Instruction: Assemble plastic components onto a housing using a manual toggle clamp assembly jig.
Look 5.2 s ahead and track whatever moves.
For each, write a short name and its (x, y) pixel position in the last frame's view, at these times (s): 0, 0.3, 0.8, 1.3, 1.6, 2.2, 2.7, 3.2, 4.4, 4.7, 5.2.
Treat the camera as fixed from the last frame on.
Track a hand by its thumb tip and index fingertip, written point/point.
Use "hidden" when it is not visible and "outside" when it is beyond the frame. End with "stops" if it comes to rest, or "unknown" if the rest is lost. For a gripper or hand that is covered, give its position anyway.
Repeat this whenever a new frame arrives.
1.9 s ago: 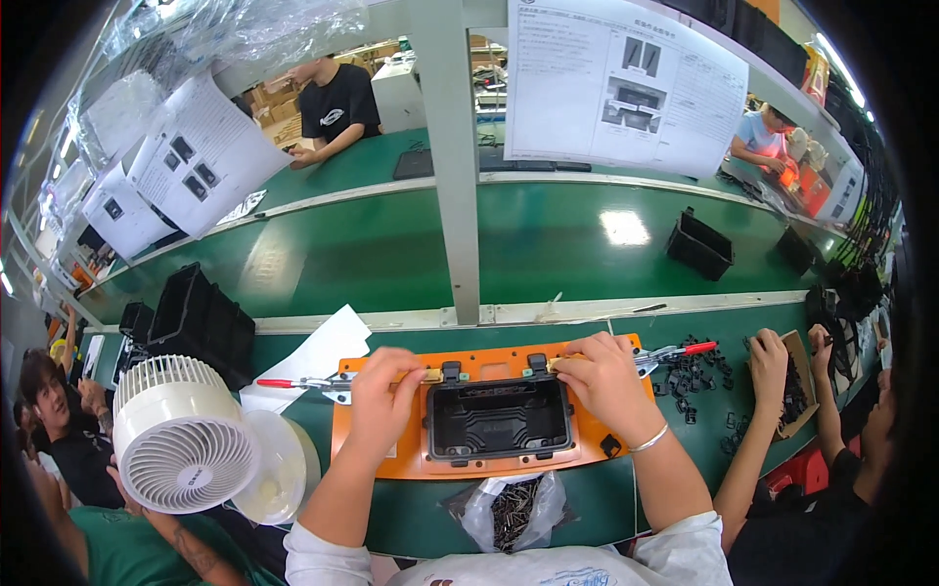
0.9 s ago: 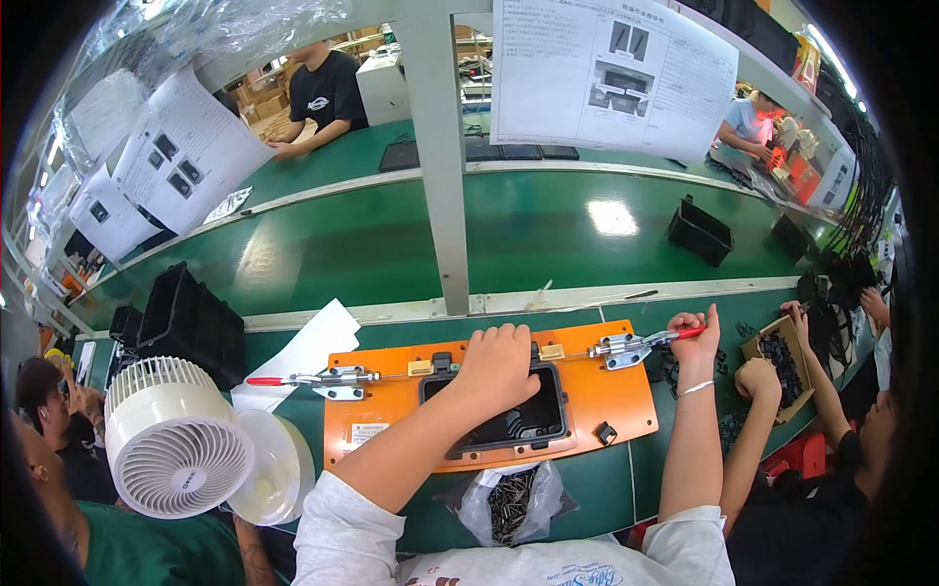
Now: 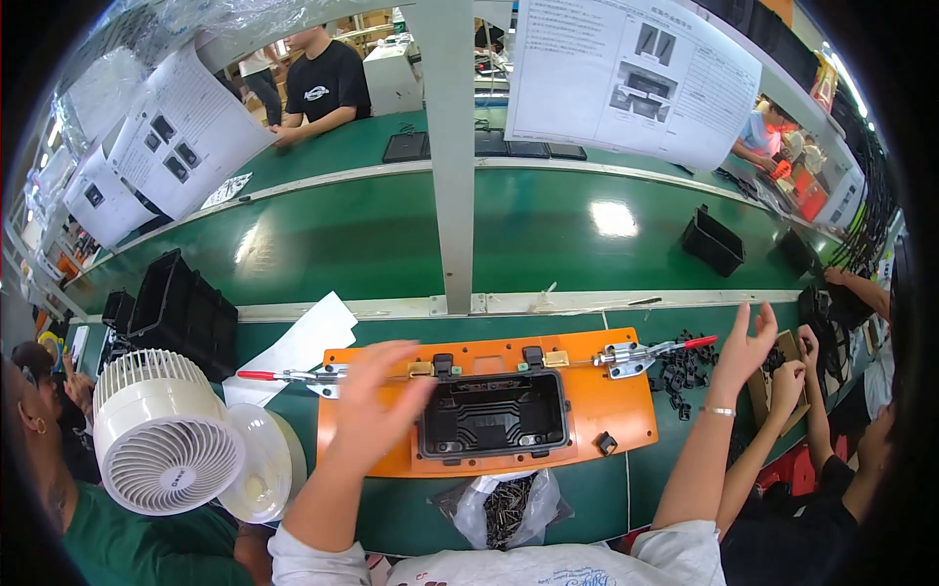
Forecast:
red-handled toggle clamp lever: (255, 375) (249, 379) (243, 374) (243, 363) (247, 364) (252, 365) (341, 359) (260, 365) (352, 361) (268, 368) (249, 381)
left hand: (425, 385)/(413, 351) (262, 381)/(233, 373) (248, 354)/(224, 369) (209, 333)/(220, 340) (205, 322)/(224, 351) (207, 323)/(226, 350) (363, 331)/(347, 361) (221, 318)/(241, 350) (362, 333)/(350, 360) (233, 316)/(247, 344) (434, 411)/(402, 414)
right hand: (743, 303)/(756, 300) (492, 391)/(491, 327) (446, 373)/(450, 354) (446, 392)/(443, 345) (441, 392)/(446, 348) (443, 391)/(443, 355) (441, 389)/(448, 360) (447, 390)/(451, 357) (443, 392)/(450, 362) (444, 391)/(450, 362) (541, 390)/(564, 354)

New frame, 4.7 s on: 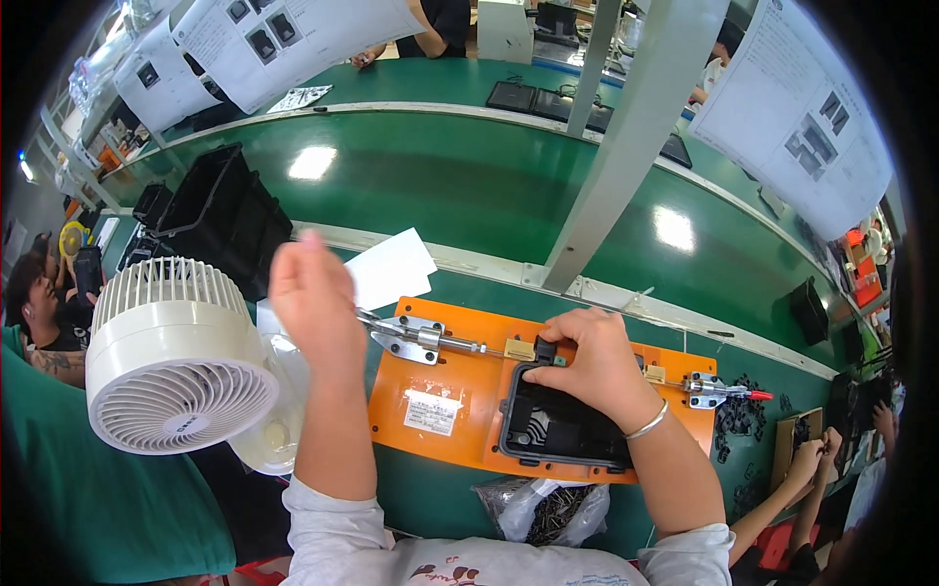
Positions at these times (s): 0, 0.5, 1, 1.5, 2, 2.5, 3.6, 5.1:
black plastic housing: (566, 418) (579, 418) (612, 431) (629, 419) (793, 291) stops
black plastic housing: (214, 205) (214, 205) (214, 205) (214, 205) (214, 205) (223, 192) (627, 414) (564, 411)
red-handled toggle clamp lever: (337, 305) (307, 311) stops
left hand: (310, 232)/(320, 271) (523, 397)/(486, 393) (536, 411)/(498, 418) (576, 462)/(531, 465) (294, 199)/(267, 172) (248, 244)/(230, 234) (535, 467)/(531, 468) (511, 473)/(513, 440)
right hand: (534, 376)/(549, 346) (633, 402)/(665, 372) (671, 400)/(700, 386) (692, 369)/(701, 366) (706, 275)/(718, 273) (736, 315)/(751, 291) (643, 458)/(629, 444) (698, 476)/(695, 471)

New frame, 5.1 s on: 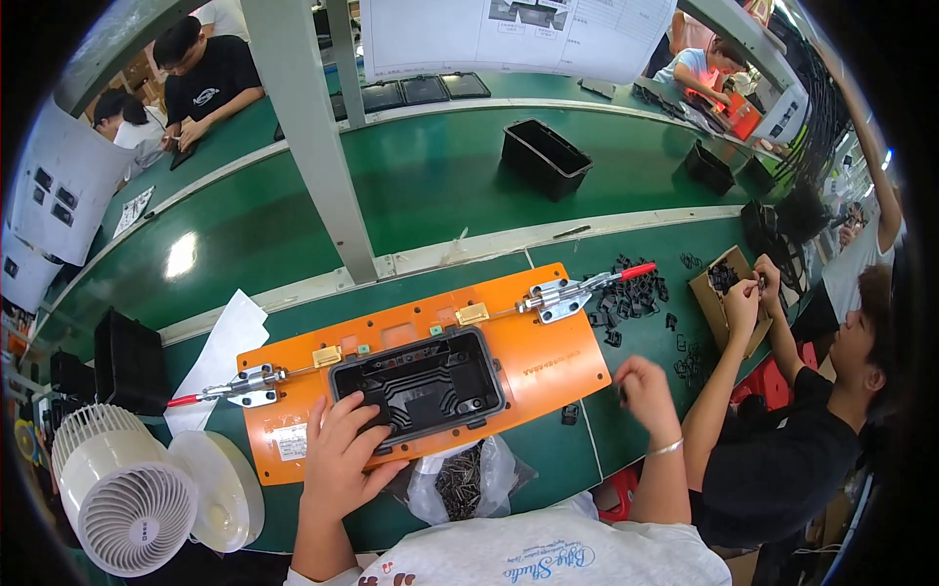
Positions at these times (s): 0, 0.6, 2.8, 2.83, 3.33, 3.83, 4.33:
small black plastic latch: (622, 393) (560, 425) (462, 309) (462, 309) (452, 312) stops
small black plastic latch: hidden hidden (310, 404) (309, 401) (335, 356) (363, 341) (359, 342)
left hand: (404, 463)/(383, 434) (420, 468)/(404, 458) (320, 418)/(303, 385) (319, 416)/(302, 382) (335, 358)/(329, 341) (363, 337)/(356, 331) (371, 331)/(364, 318)
right hand: (626, 376)/(620, 373) (548, 443)/(540, 427) (459, 318)/(463, 306) (458, 318)/(462, 305) (457, 330)/(460, 285) (450, 441)/(448, 417) (476, 469)/(466, 447)

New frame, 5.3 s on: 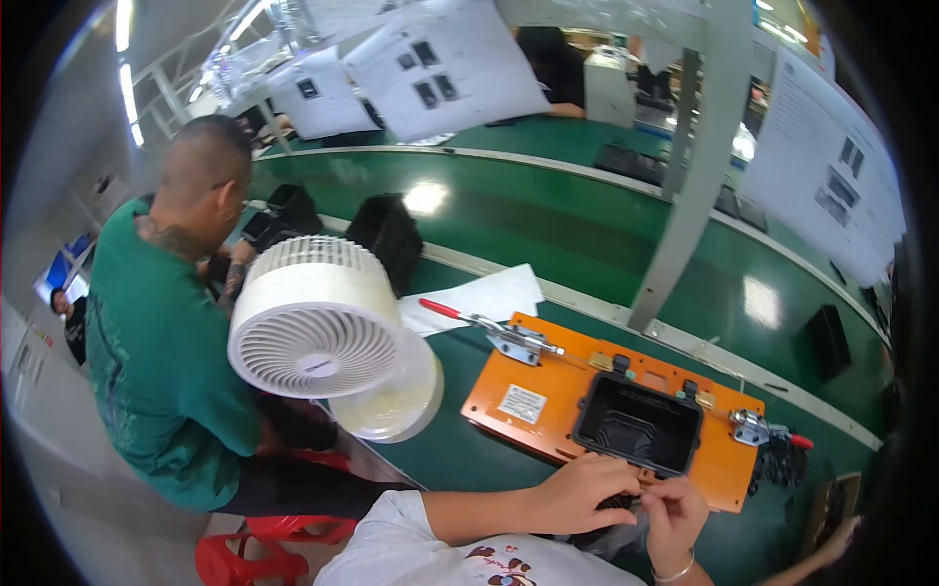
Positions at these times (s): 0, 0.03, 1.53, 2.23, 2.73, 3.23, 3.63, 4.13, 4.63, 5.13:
red-handled toggle clamp lever: (439, 308) (439, 308) (439, 308) (439, 308) (439, 308) (439, 308) (439, 308) (435, 306) (431, 302) (552, 337)
red-handled toggle clamp lever: (801, 441) (801, 441) (802, 440) (795, 443) (805, 423) (805, 432) (742, 404) (772, 422) (798, 439) (798, 439)
left hand: (624, 515)/(626, 501) (628, 516)/(629, 500) (572, 382)/(595, 351) (615, 388)/(634, 349) (669, 420)/(677, 373) (673, 413)/(676, 377) (677, 414)/(675, 378) (455, 317)/(450, 307) (409, 270)/(415, 278) (579, 325)/(555, 342)
right hand: (639, 496)/(643, 497) (649, 488)/(654, 490) (778, 441)/(791, 426) (827, 435)/(813, 425) (849, 382)/(829, 407) (850, 395)/(832, 415) (723, 377)/(731, 397) (794, 367)/(810, 360) (602, 389)/(619, 353) (603, 390)/(619, 357)

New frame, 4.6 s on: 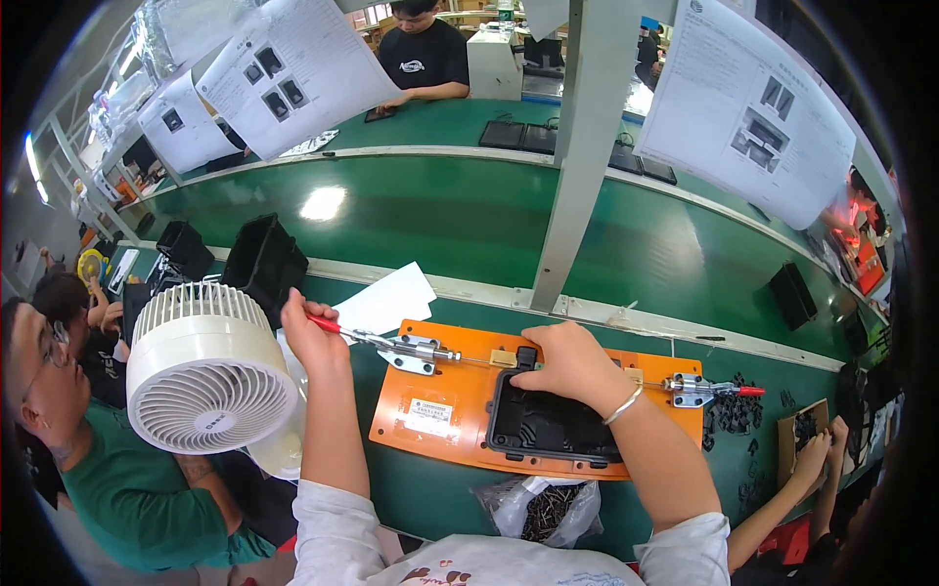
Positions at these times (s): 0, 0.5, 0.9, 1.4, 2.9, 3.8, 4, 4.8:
black plastic housing: (555, 416) (555, 416) (551, 418) (552, 417) (547, 417) (558, 415) (585, 421) (611, 432)
red-handled toggle clamp lever: (323, 322) (447, 341) (362, 328) (379, 326) (456, 341) (323, 331) stops
small black plastic latch: (611, 364) (611, 364) (611, 364) (611, 364) (611, 364) (611, 364) (647, 360) (688, 369)
small black plastic latch: (527, 356) (527, 357) (525, 357) (529, 357) (532, 358) (525, 355) (550, 348) (588, 370)
left hand: (294, 293)/(303, 300) (475, 322)/(453, 345) (358, 274)/(367, 312) (393, 282)/(392, 319) (478, 321)/(454, 345) (503, 407)/(469, 407) (531, 411)/(494, 419) (547, 443)/(511, 456)
right hand: (517, 383)/(529, 340) (518, 383)/(530, 345) (517, 381)/(523, 340) (523, 382)/(529, 338) (521, 384)/(528, 340) (621, 406)/(647, 390) (649, 401)/(668, 399) (673, 404)/(689, 405)

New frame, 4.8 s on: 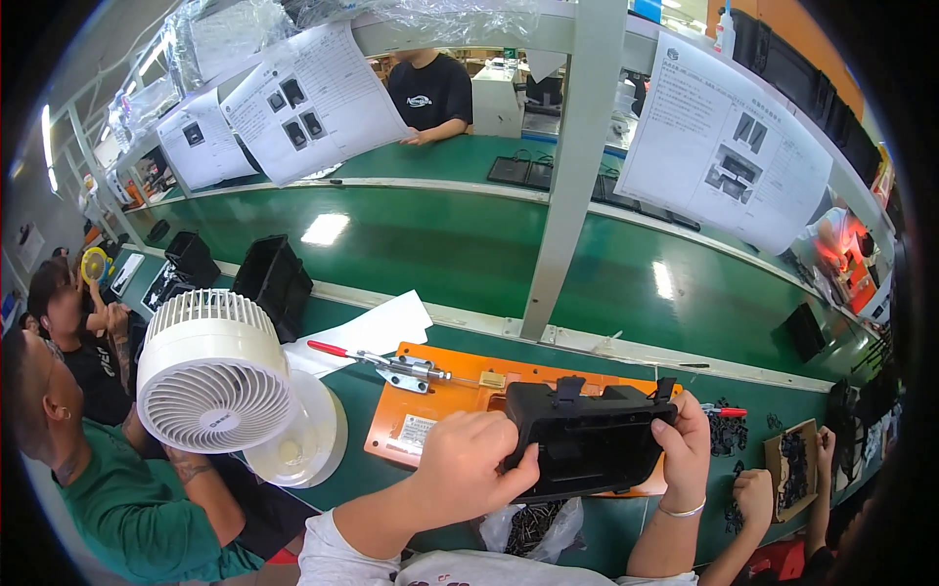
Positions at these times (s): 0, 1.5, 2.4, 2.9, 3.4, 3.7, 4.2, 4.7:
black plastic housing: (587, 438) (719, 313) stops
black plastic housing: (273, 281) (272, 274) (542, 413) (551, 424) (546, 435) (544, 434) (551, 427) (551, 427)
small black plastic latches: hidden hidden hidden hidden hidden (725, 441) (597, 467) (565, 474)
left hand: (531, 452)/(496, 461) (304, 275)/(288, 281) (508, 470)/(521, 464) (516, 469)/(529, 464) (517, 489)/(516, 471) (512, 484)/(518, 470) (571, 495)/(584, 463) (551, 468)/(558, 464)
right hand: (652, 422)/(667, 423) (622, 424)/(636, 390) (564, 475)/(568, 446) (576, 478)/(570, 461) (716, 443)/(731, 441) (720, 441)/(729, 439) (606, 476)/(611, 462) (577, 481)/(584, 463)

